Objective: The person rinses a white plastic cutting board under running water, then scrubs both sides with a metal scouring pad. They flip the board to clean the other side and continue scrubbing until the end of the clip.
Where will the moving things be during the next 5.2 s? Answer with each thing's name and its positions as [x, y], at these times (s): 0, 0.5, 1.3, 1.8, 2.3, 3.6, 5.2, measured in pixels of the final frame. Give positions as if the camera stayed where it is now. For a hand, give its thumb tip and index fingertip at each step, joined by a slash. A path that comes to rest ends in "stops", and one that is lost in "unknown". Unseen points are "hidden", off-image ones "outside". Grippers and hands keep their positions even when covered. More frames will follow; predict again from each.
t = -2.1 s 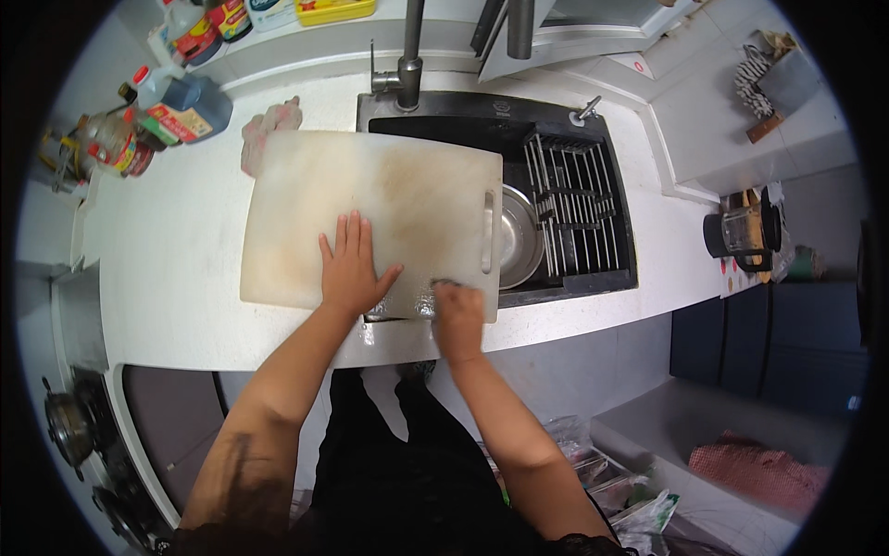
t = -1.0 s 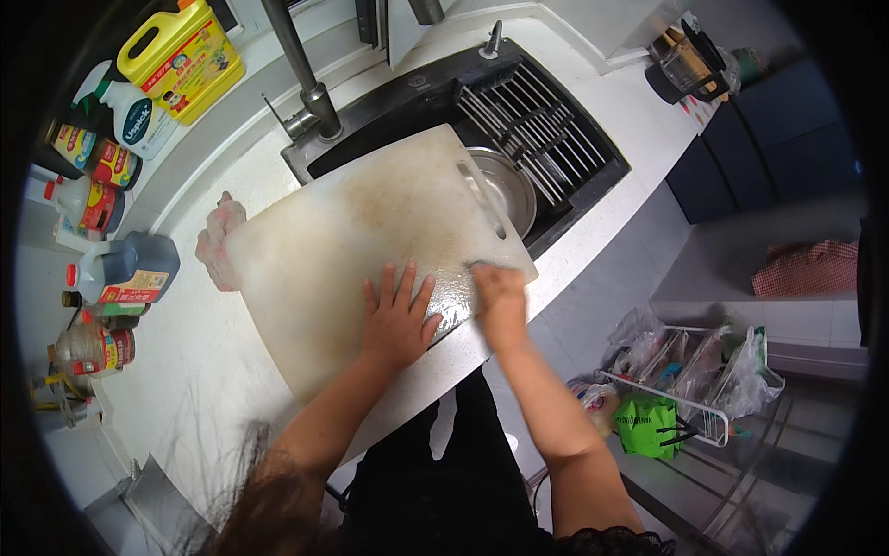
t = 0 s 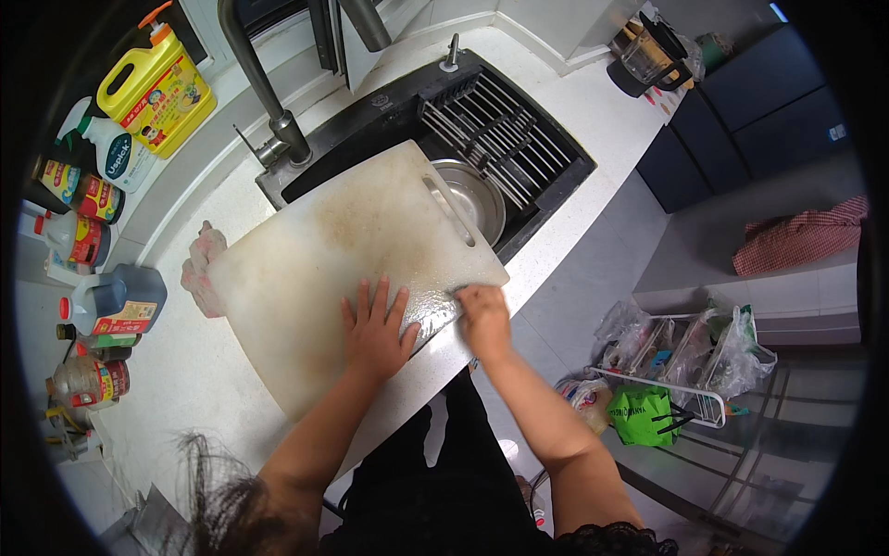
metal scouring pad: [460, 295] [482, 253] [480, 271] [480, 279] [467, 239] [443, 202] [460, 262]
right hand: [472, 304]/[462, 291] [491, 273]/[481, 260] [496, 277]/[481, 266] [499, 282]/[483, 273] [489, 251]/[474, 242] [464, 209]/[449, 201] [459, 280]/[460, 242]

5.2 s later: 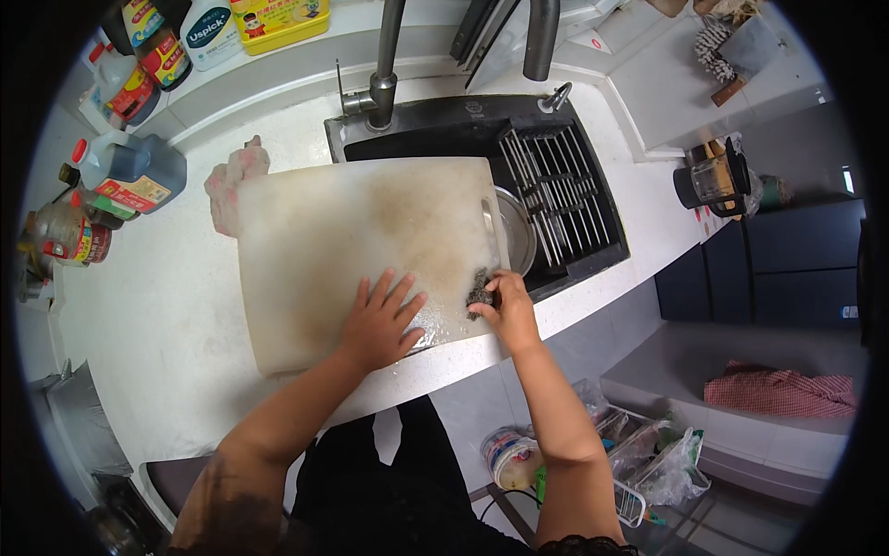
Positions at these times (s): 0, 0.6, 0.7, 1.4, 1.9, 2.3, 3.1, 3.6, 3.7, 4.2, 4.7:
metal scouring pad: [481, 292] [458, 323] [464, 317] [486, 271] [433, 306] [478, 310] [516, 319] [459, 331] [470, 326] [496, 315] [414, 303]
left hand: [419, 332]/[420, 298] [417, 332]/[420, 297] [417, 332]/[419, 297] [417, 330]/[419, 295] [419, 330]/[419, 296] [415, 330]/[417, 295] [414, 330]/[416, 294] [416, 328]/[417, 294] [417, 329]/[419, 294] [390, 336]/[394, 301] [362, 344]/[359, 309]
right hand: [472, 307]/[489, 273] [456, 336]/[453, 315] [467, 326]/[467, 307] [470, 276]/[480, 267] [444, 305]/[451, 295] [481, 312]/[489, 304] [511, 317]/[518, 311] [469, 328]/[478, 321] [474, 327]/[481, 320] [488, 315]/[494, 307] [423, 304]/[423, 294]

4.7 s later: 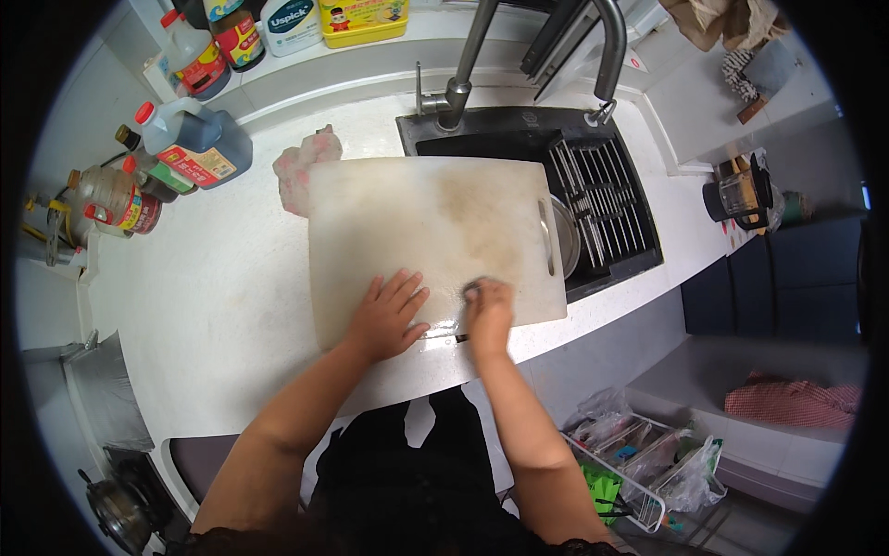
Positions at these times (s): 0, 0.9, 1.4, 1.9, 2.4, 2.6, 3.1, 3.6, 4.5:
metal scouring pad: [472, 292] [443, 292] [440, 263] [456, 247] [449, 289] [449, 257] [424, 232] [415, 223] [439, 215]
left hand: [423, 327]/[422, 293] [416, 324]/[397, 278] [421, 322]/[402, 276] unknown
right hand: [480, 294]/[482, 283] [451, 294]/[444, 278] [447, 276]/[439, 257] [463, 263]/[458, 248] [461, 290]/[453, 276] [459, 270]/[451, 255] [434, 247]/[426, 231] [425, 239]/[419, 226] [449, 235]/[442, 223]

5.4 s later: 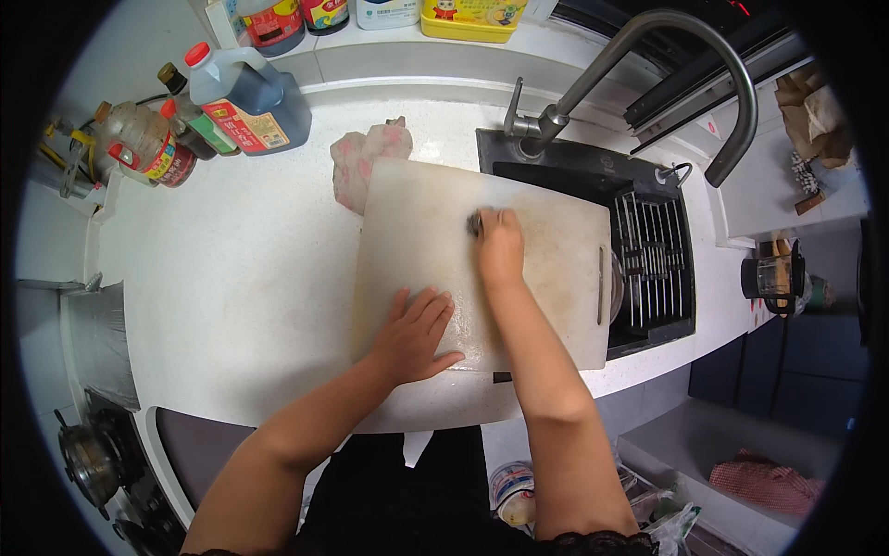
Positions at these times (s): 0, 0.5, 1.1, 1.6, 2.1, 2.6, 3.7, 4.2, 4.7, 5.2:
metal scouring pad: [476, 224] [460, 238] [462, 268] [435, 282] [417, 284] [439, 303] [527, 271] [469, 280] [535, 265] [579, 304]
left hand: [458, 357]/[446, 308] [457, 357]/[445, 310] [438, 357]/[426, 305] [429, 355]/[410, 299] [430, 356]/[407, 301] [426, 356]/[405, 299] [440, 344]/[410, 289] stops
right hand: [486, 243]/[480, 232] [473, 248]/[466, 232] [469, 283]/[461, 260] [443, 301]/[434, 277] [426, 292]/[422, 273] [453, 295]/[457, 288] [527, 279]/[528, 268] [491, 277]/[487, 268] [528, 272]/[527, 267] [573, 308]/[574, 302]

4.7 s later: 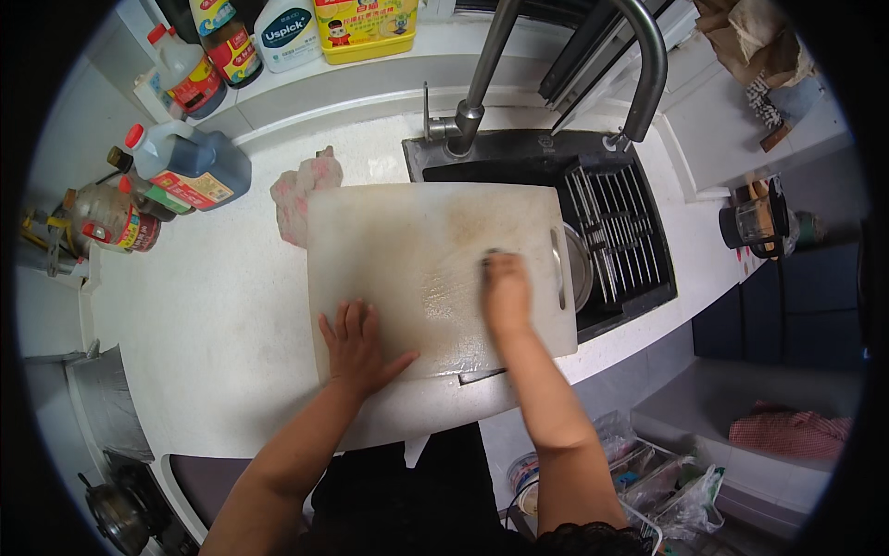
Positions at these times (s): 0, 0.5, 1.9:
metal scouring pad: [492, 261] [544, 293] [547, 320]
right hand: [485, 270]/[484, 265] [539, 298]/[540, 291] [550, 320]/[547, 309]

